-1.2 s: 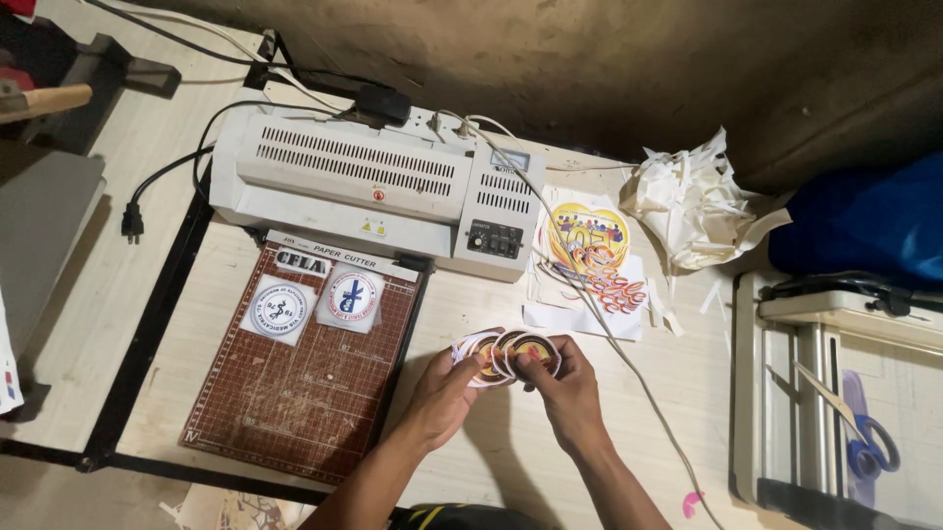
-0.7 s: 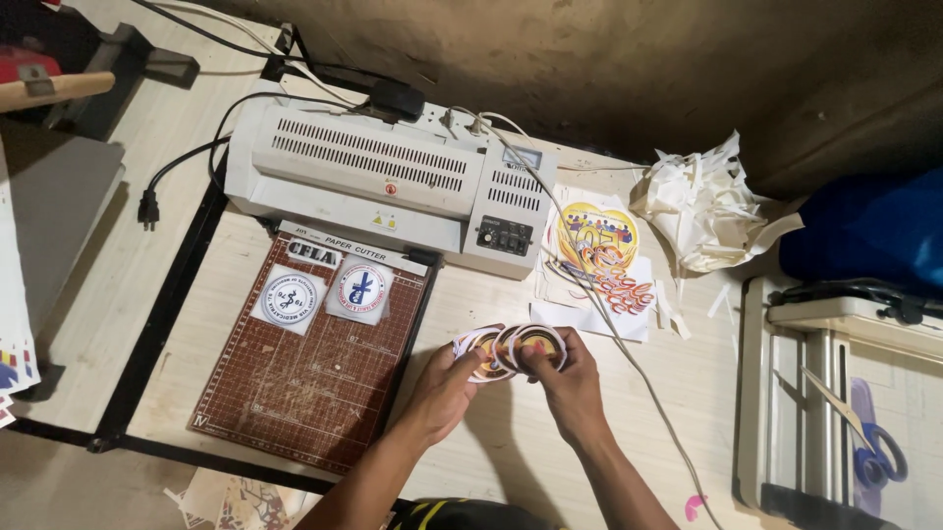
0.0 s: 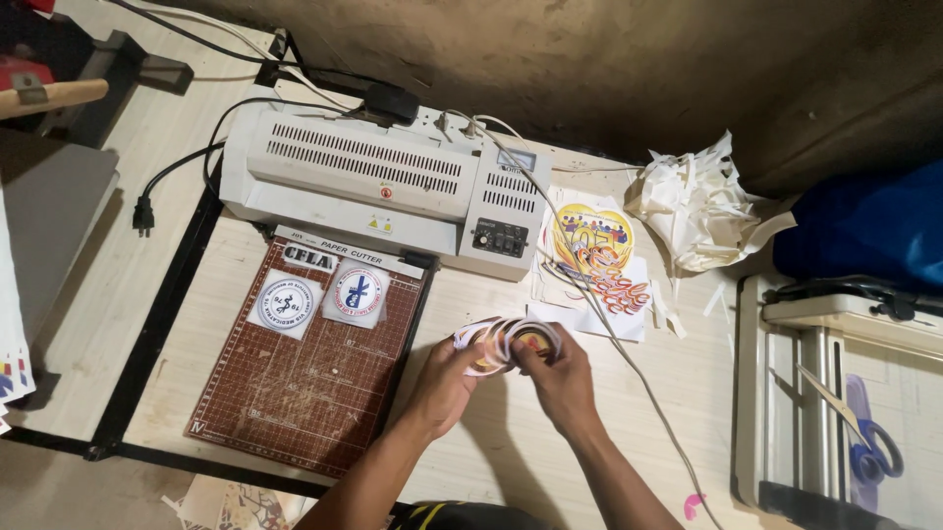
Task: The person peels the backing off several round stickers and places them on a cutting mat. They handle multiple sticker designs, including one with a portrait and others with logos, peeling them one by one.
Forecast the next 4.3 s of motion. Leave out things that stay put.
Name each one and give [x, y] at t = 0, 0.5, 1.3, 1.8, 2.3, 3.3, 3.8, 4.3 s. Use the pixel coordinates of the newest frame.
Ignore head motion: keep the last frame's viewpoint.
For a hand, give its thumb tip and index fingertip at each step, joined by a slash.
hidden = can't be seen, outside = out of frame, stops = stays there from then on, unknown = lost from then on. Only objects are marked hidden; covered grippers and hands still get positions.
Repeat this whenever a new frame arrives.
right hand: [515, 342]/[520, 339] [525, 336]/[530, 331] [529, 333]/[519, 329] [537, 328]/[532, 324] [532, 328]/[534, 322] [517, 332]/[524, 321] [512, 335]/[520, 322] [508, 339]/[515, 330]

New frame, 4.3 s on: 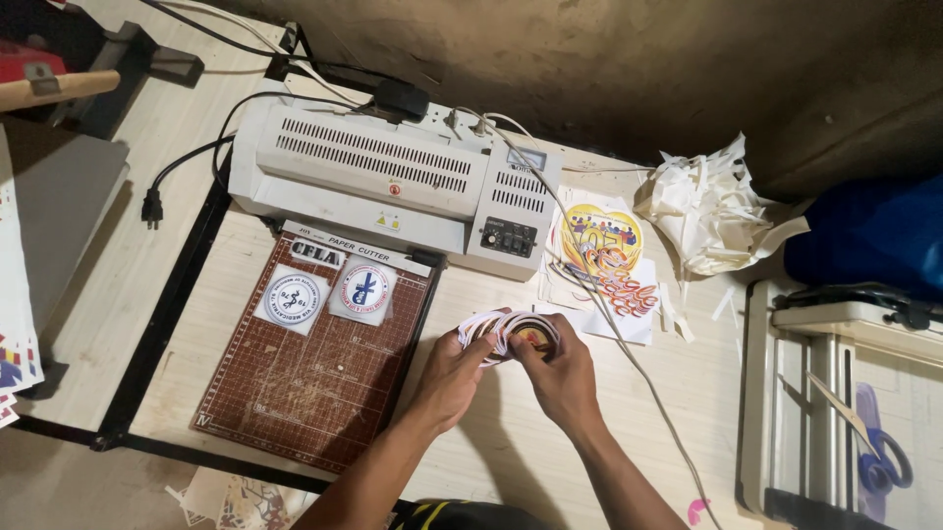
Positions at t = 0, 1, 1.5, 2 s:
left hand: [492, 339]/[508, 319] [480, 336]/[495, 322] [483, 335]/[500, 318] [472, 329]/[488, 306]
right hand: [515, 339]/[522, 331] [529, 331]/[537, 327] [534, 329]/[543, 323] [532, 330]/[530, 318]

